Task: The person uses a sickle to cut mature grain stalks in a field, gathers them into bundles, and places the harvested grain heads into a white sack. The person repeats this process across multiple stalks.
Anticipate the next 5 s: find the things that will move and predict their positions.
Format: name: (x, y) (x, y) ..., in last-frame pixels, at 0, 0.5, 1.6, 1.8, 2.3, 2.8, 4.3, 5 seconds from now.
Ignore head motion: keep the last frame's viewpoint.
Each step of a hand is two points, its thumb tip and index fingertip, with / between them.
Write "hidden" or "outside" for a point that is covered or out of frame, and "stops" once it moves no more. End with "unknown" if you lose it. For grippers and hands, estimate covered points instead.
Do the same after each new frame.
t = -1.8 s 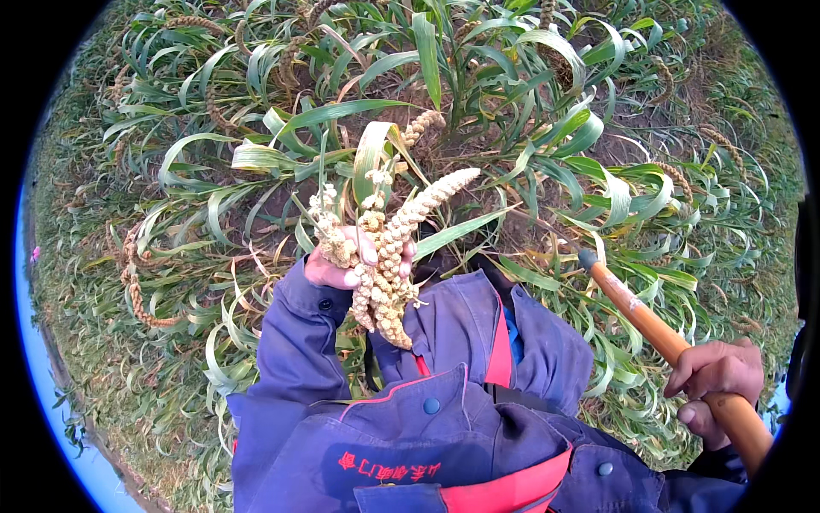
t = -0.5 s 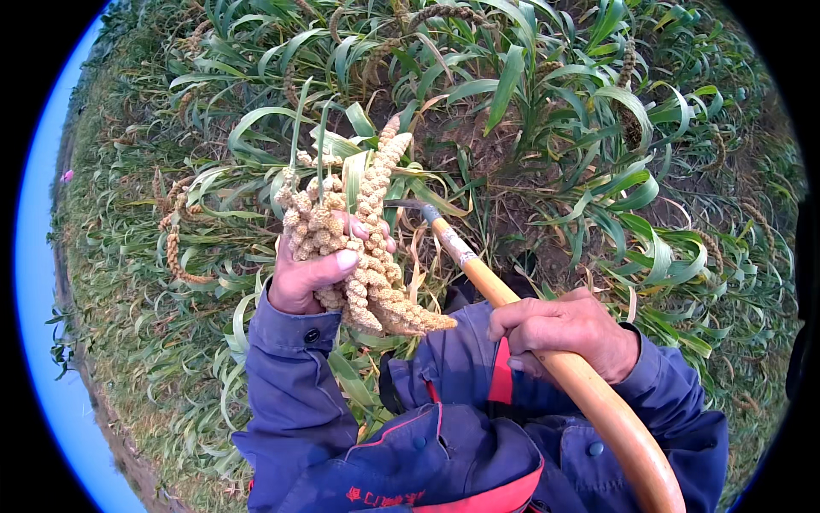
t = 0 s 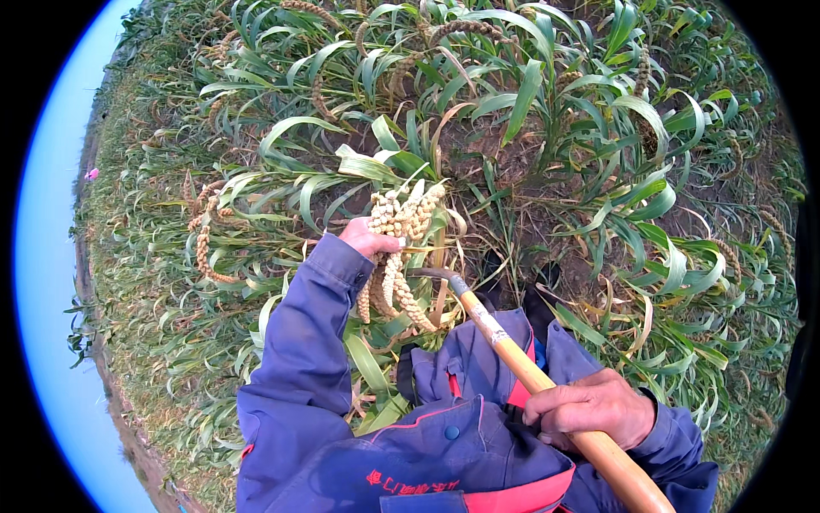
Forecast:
wooden-handled sickle: (515, 359) (490, 399) (541, 464) (557, 498) (564, 475) (450, 508) (394, 509) (384, 491)
bunch of millet heads: (400, 244) (448, 260) (477, 310) (486, 313) (489, 344) (559, 389) (571, 483) outside
left hand: (402, 241)/(410, 221) (433, 272)/(460, 250) (469, 319)/(487, 286) (481, 325)/(501, 293) (448, 362)/(471, 343) (537, 394)/(553, 379) (561, 490)/(570, 479) outside
right hand: (556, 444)/(556, 431) (529, 496)/(511, 476) outside outside (549, 494)/(555, 487) (454, 504)/(457, 504) (406, 504)/(402, 502) (403, 487)/(401, 486)

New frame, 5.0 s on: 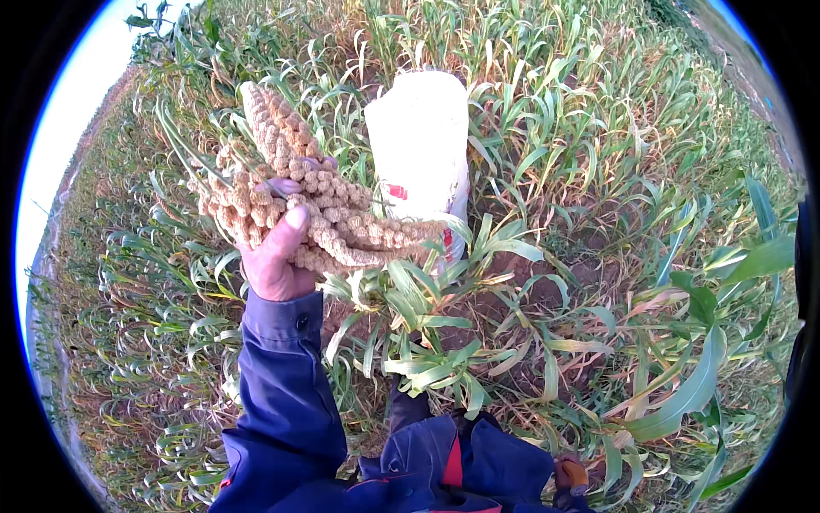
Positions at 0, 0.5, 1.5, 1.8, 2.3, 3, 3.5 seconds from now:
wooden-handled sickle: (575, 473) (526, 506) outside outside outside outside outside
bunch of millet heads: (292, 203) (380, 42) hidden hidden hidden hidden hidden
left hand: (296, 214)/(287, 185) (400, 38)/(385, 31) (400, 256)/(405, 249) (434, 423)/(441, 421) outside (438, 506)/(450, 507) outside
right hand: (557, 463)/(559, 464) (498, 493)/(504, 489) outside outside outside outside unknown

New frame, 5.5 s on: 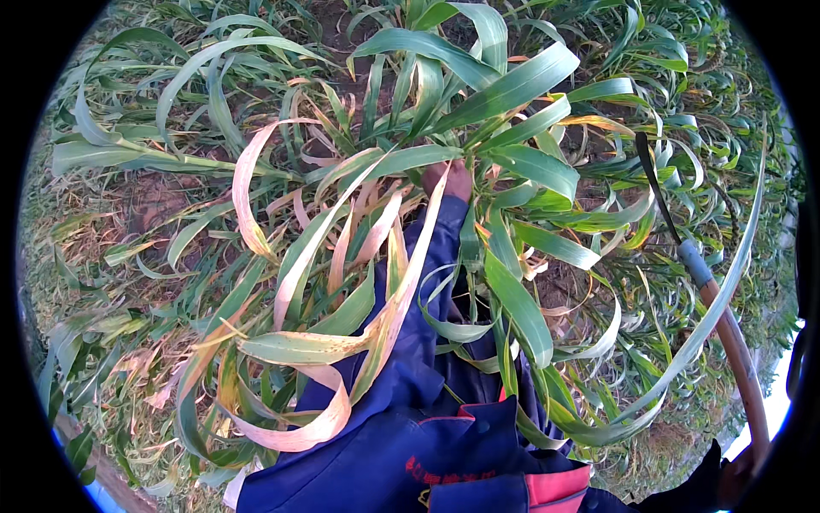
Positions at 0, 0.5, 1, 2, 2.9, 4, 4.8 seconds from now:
wooden-handled sickle: hidden hidden (534, 303) (658, 186) (617, 269) (541, 206) (541, 205)
left hand: (457, 154)/(454, 158) (382, 330)/(384, 327) (368, 345)/(370, 341) (418, 261)/(422, 255) (477, 176)/(479, 168) (392, 179)/(394, 182) (409, 178)/(410, 182)

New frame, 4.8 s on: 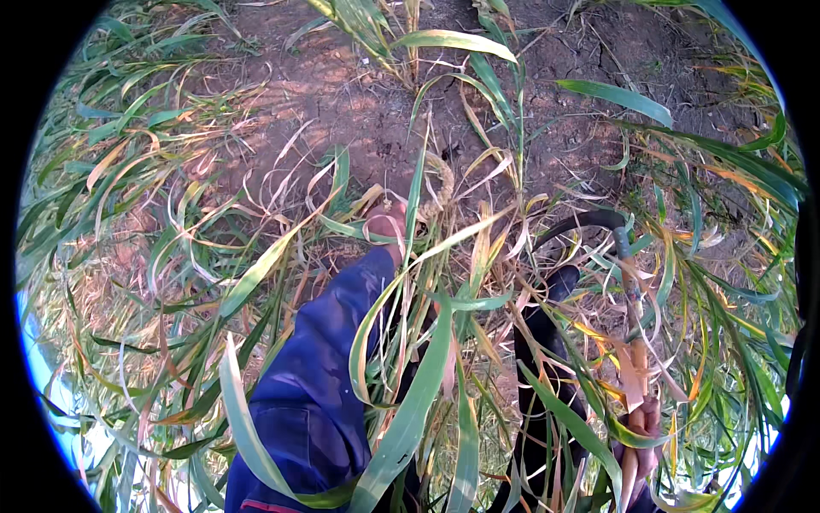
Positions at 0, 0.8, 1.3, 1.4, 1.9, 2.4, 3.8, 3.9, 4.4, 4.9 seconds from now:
wooden-handled sickle: (635, 340) (454, 394) (495, 453) (578, 404) (632, 184) (677, 218) hidden hidden hidden hidden
bunch of millet heads: hidden hidden hidden hidden hidden (392, 315) (292, 330) (331, 321) (517, 345) (316, 506)
left hand: (400, 211)/(404, 211) (442, 299)/(420, 283) (427, 307)/(395, 289) (422, 316)/(389, 295) (390, 317)/(364, 276) (439, 339)/(384, 237) (397, 350)/(386, 338) (427, 372)/(419, 353) (589, 416)/(583, 406) (307, 495)/(275, 481)
right hand: (607, 412)/(621, 386) (477, 447)/(468, 439) outside outside/(622, 504) (614, 168)/(618, 150) (682, 245)/(683, 234) unknown

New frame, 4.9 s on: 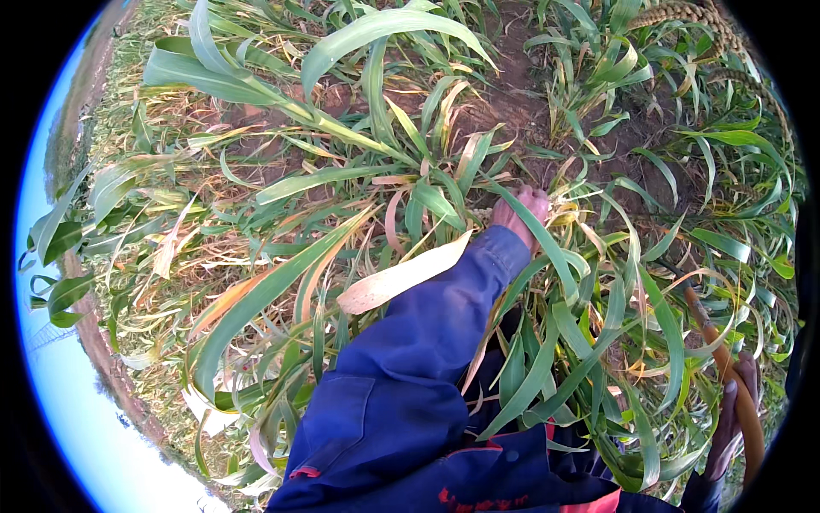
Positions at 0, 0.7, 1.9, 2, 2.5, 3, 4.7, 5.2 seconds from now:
wooden-handled sickle: (715, 344) (717, 329) (774, 331) (786, 355) hidden hidden hidden hidden
bunch of millet heads: (553, 205) (475, 119) (405, 70) outside (760, 111) (731, 163) (710, 19) (711, 81)
left hand: (534, 215)/(534, 200) (461, 134)/(459, 112) (418, 64)/(409, 36) (549, 25)/outside (760, 119)/(767, 122) (737, 184)/(736, 195) (717, 28)/(722, 34) (705, 85)/(720, 92)
right hand: (740, 371)/(739, 359) (727, 344)/(726, 337) (785, 342)/(779, 339) unknown

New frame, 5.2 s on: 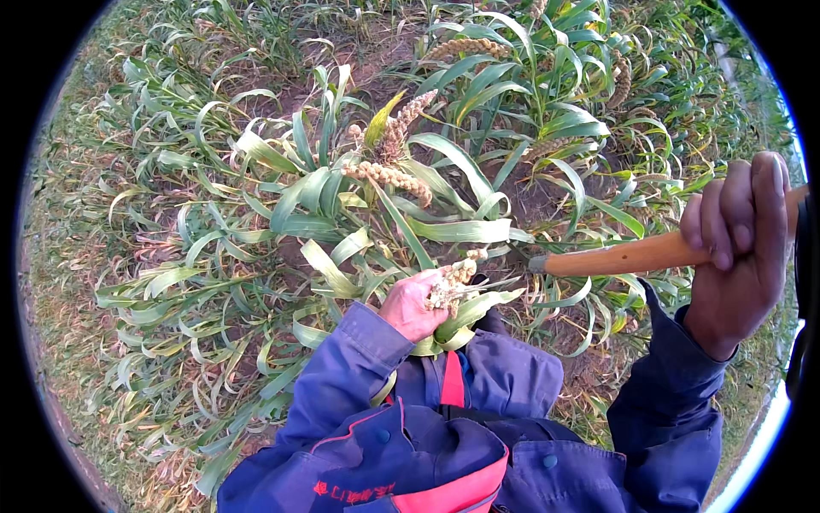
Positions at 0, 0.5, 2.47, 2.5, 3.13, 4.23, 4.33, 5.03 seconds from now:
wooden-handled sickle: (628, 256) (660, 257) (403, 126) (389, 134) (199, 271) hidden hidden (540, 180)
bunch of millet heads: (448, 285) (319, 286) (318, 342) (320, 344) (314, 369) (261, 367) (258, 366) (127, 292)
left hand: (450, 308)/(459, 278) (303, 291)/(307, 218) (294, 346)/(306, 306) (304, 350)/(316, 308) (301, 379)/(305, 348) (275, 390)/(235, 333) (267, 393)/(222, 323) (100, 308)/(91, 249)

